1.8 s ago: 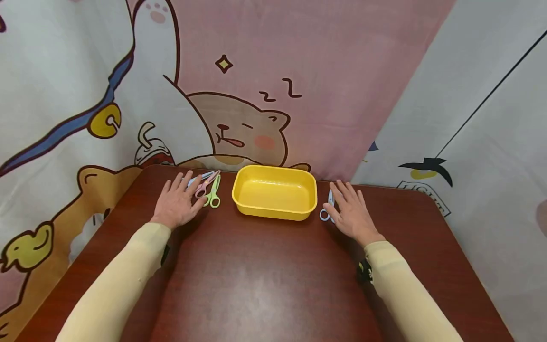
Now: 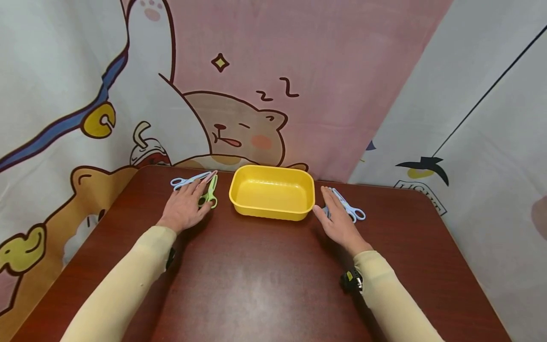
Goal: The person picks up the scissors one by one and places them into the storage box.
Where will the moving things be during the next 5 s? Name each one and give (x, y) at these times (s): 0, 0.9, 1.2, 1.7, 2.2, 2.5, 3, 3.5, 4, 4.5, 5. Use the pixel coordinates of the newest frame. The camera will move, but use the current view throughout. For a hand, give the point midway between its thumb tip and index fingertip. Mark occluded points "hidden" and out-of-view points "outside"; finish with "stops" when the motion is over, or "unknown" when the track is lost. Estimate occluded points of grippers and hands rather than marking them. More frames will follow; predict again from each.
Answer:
left hand: (215, 190) (216, 196) (217, 198) (218, 199) (219, 201) (219, 202) (219, 202) (217, 203) stops

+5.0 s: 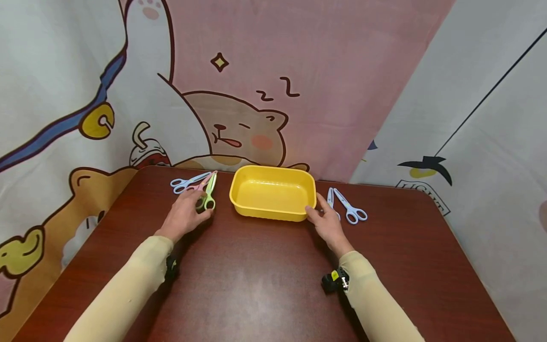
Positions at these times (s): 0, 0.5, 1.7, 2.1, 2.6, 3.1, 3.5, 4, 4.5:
green scissors: (209, 193) (211, 189) (216, 185) (217, 184) (221, 183) (226, 182) (230, 181) (235, 181) (240, 179)
left hand: (214, 204) (216, 203) (221, 198) (223, 197) (226, 196) (231, 195) (234, 195) (238, 193) (242, 192)

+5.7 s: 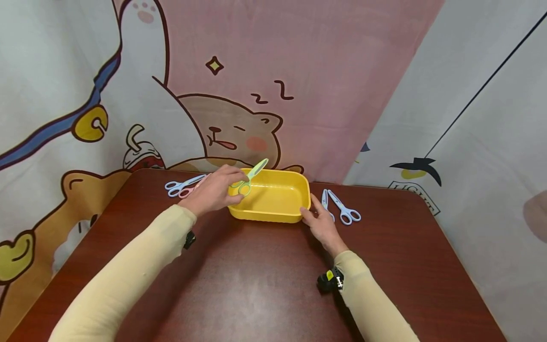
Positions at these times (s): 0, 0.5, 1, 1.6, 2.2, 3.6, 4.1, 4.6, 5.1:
green scissors: (250, 177) (256, 176) (265, 178) (269, 182) (274, 188) (273, 196) stops
left hand: (252, 189) (258, 188) (265, 189) (271, 192) (276, 194) (273, 201) (273, 195) (272, 193) (271, 191)

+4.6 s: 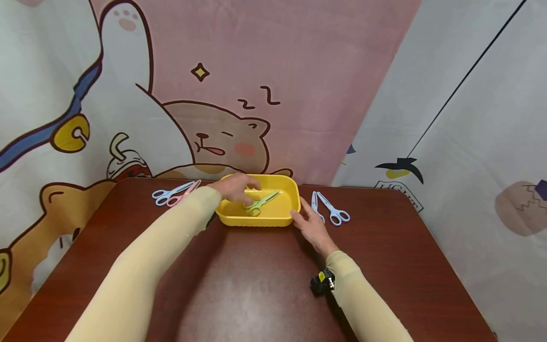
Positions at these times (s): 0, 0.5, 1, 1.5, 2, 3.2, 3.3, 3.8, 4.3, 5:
left hand: (262, 197) (261, 195) (257, 197) (253, 198) (245, 200) (224, 198) (223, 198) (215, 198) (207, 199) (197, 199)

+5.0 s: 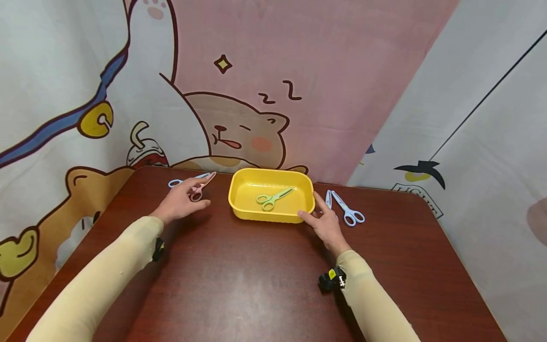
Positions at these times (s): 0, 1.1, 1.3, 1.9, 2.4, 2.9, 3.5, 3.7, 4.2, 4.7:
pink scissors: (201, 186) (201, 186) (201, 186) (203, 184) (204, 187) (204, 192) (207, 195) (209, 194) (210, 191) (213, 188)
left hand: (213, 191) (205, 193) (206, 193) (206, 193) (207, 198) (210, 201) (212, 202) (212, 203) (213, 201) (215, 200)

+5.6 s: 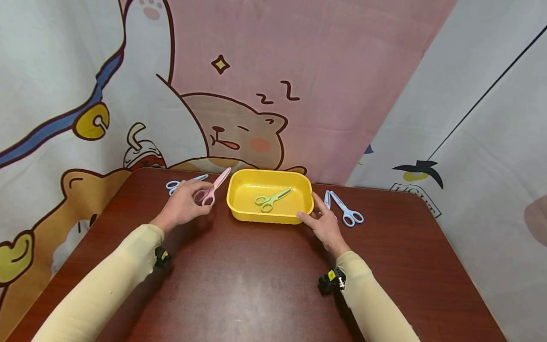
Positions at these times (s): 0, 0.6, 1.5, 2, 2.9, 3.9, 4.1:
pink scissors: (213, 188) (216, 185) (226, 181) (230, 180) (238, 177) (248, 177) (250, 177)
left hand: (218, 198) (222, 196) (231, 191) (234, 190) (242, 185) (250, 184) (252, 184)

